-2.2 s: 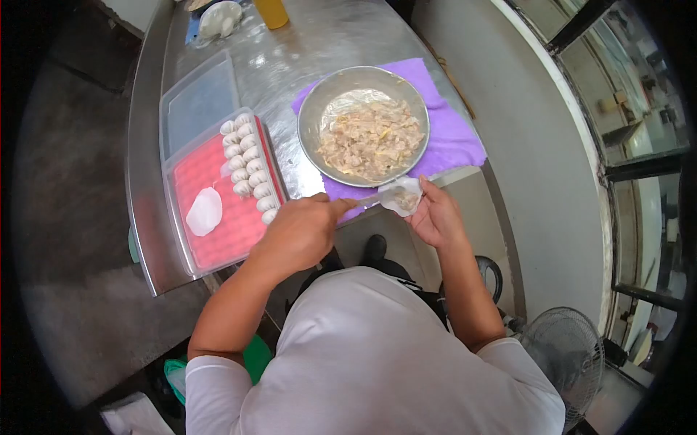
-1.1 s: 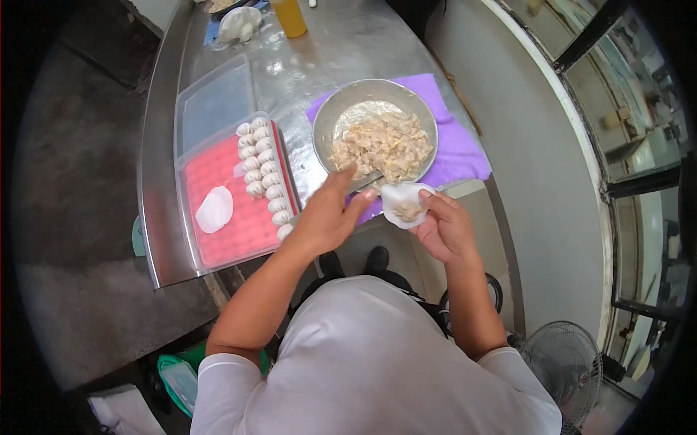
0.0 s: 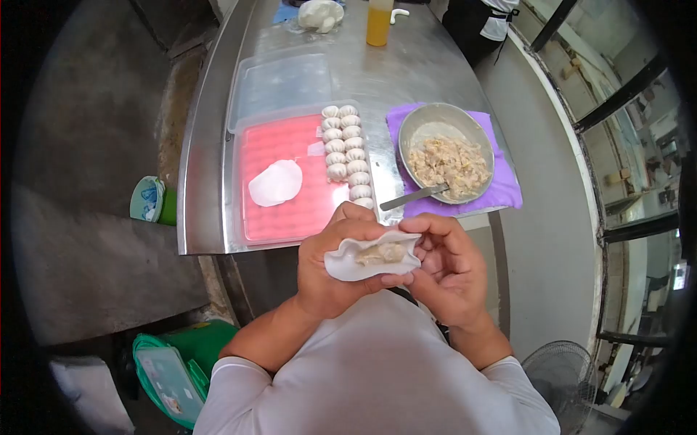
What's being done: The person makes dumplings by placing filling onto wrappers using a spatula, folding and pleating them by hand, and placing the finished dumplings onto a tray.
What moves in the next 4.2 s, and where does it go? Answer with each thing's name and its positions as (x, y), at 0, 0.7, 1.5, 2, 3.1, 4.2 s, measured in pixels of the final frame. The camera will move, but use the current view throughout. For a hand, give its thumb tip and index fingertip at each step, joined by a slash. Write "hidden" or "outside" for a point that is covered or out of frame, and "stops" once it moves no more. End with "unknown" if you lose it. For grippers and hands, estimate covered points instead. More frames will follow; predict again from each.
white dumpling wrapper with filling: (372, 256) (261, 286) (258, 301) (260, 294) (277, 278) (310, 245)
left hand: (401, 283)/(391, 233) (301, 303)/(285, 265) (291, 319)/(278, 286) (290, 314)/(275, 284) (286, 290)/(273, 265) (306, 247)/(317, 218)
right hand: (400, 275)/(410, 218) (307, 292)/(303, 274) (289, 303)/(290, 294) (294, 303)/(292, 291) (298, 287)/(300, 274) (339, 241)/(343, 246)

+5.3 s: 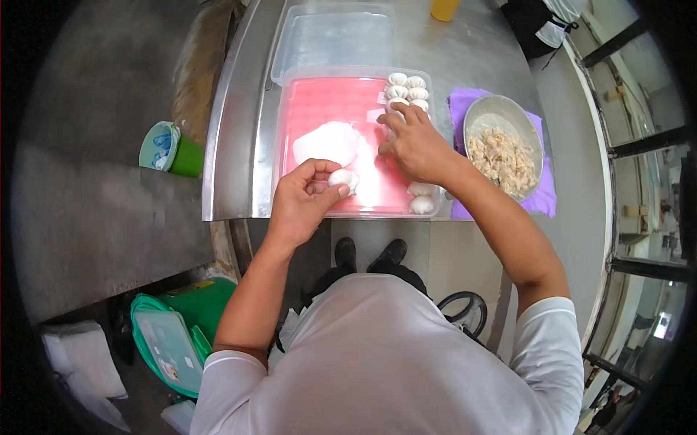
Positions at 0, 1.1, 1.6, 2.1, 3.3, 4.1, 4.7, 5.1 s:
white dumpling wrapper with filling: (343, 182) (402, 161) stops
white dumpling wrapper: (326, 144) (326, 144) (326, 144) (320, 150) (323, 177) (330, 179) (421, 175) (459, 184)
white dumpling wrapper: hidden hidden hidden hidden (333, 171) (337, 171) (331, 153) (331, 153)
left hand: (345, 189)/(341, 170) (402, 170)/(401, 148) (390, 156)/(378, 134) (280, 145)/(274, 129) (323, 173)/(329, 158) (318, 171)/(331, 155) (318, 156)/(315, 140) (461, 178)/(463, 158)
right hand: (395, 152)/(384, 150) (448, 144)/(441, 135) (431, 126)/(426, 117) (332, 133)/(339, 122) (338, 176)/(338, 174) (339, 173)/(338, 167) (450, 156)/(429, 141) (483, 177)/(469, 173)

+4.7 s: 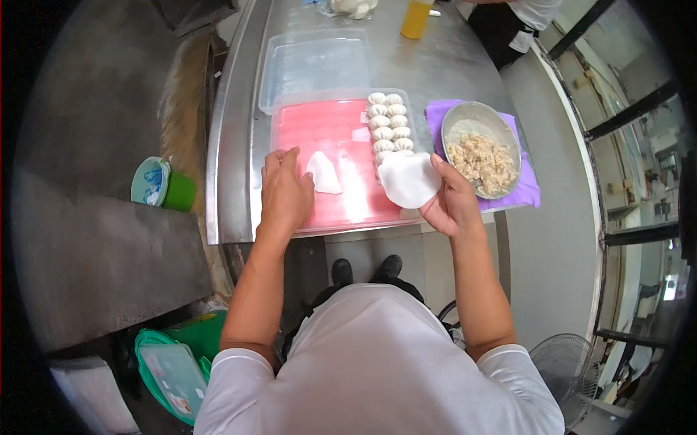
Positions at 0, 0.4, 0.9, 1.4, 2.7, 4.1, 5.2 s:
metal spatula: (450, 189) (450, 189) (478, 183) (482, 185) (492, 199) (475, 191) (454, 182)
white dumpling wrapper: (409, 179) (448, 182) (508, 223) (505, 214) (509, 206) (520, 209) (538, 198)
left hand: (313, 176)/(308, 161) (445, 177)/(444, 160) (454, 197)/(462, 180) (467, 185)/(476, 179) (478, 199)/(493, 192) (477, 194)/(491, 185) (523, 215)/(516, 187)
right hand: (433, 160)/(412, 150) (465, 175)/(452, 174) (513, 218)/(499, 208) (514, 208)/(500, 202) (518, 200)/(503, 195) (526, 203)/(513, 198) (531, 223)/(535, 190)

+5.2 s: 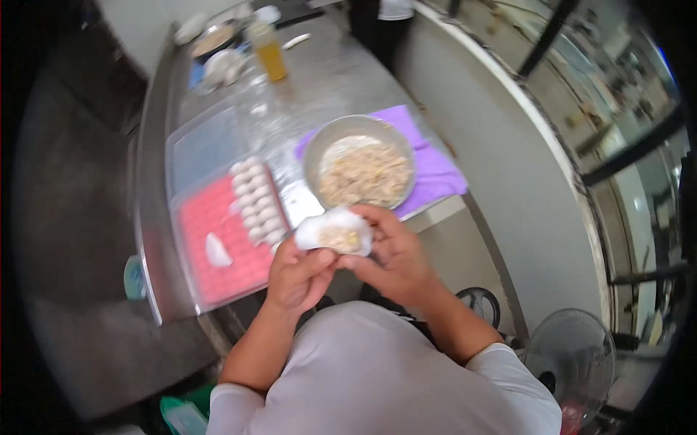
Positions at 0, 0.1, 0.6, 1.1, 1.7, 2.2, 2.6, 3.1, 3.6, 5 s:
white dumpling wrapper: (334, 234) (300, 258) (203, 321) (180, 344) (175, 350) (184, 352) (187, 343) (194, 332) (217, 319) (240, 261)
left hand: (325, 259)/(331, 221) (313, 292)/(312, 236) (228, 334)/(209, 305) (197, 358)/(179, 327) (190, 366)/(172, 342) (203, 370)/(186, 349) (202, 360)/(185, 337) (193, 341)/(187, 323) (219, 329)/(210, 307) (234, 263)/(243, 240)
right hand: (348, 261)/(349, 218) (326, 283)/(325, 229) (230, 338)/(218, 289) (199, 346)/(195, 335) (192, 354)/(185, 345) (195, 354)/(189, 348) (200, 351)/(194, 344) (207, 340)/(205, 329) (221, 324)/(221, 313) (249, 255)/(262, 258)

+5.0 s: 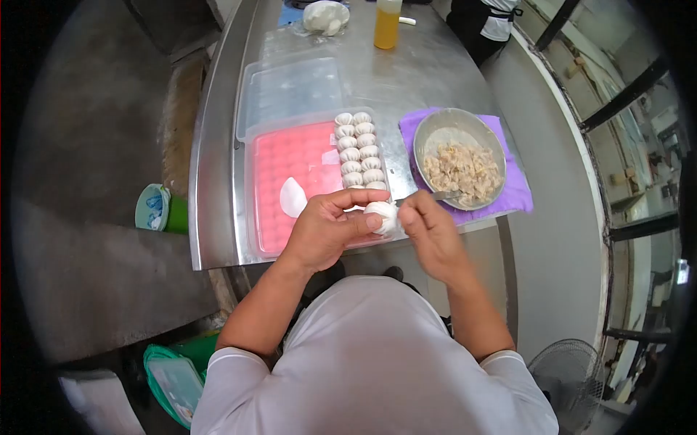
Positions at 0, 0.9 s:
white dumpling wrapper: (380, 216) (324, 206)
left hand: (378, 217)/(385, 194) (327, 215)/(323, 198)
right hand: (401, 213)/(404, 219) (357, 199)/(346, 152)

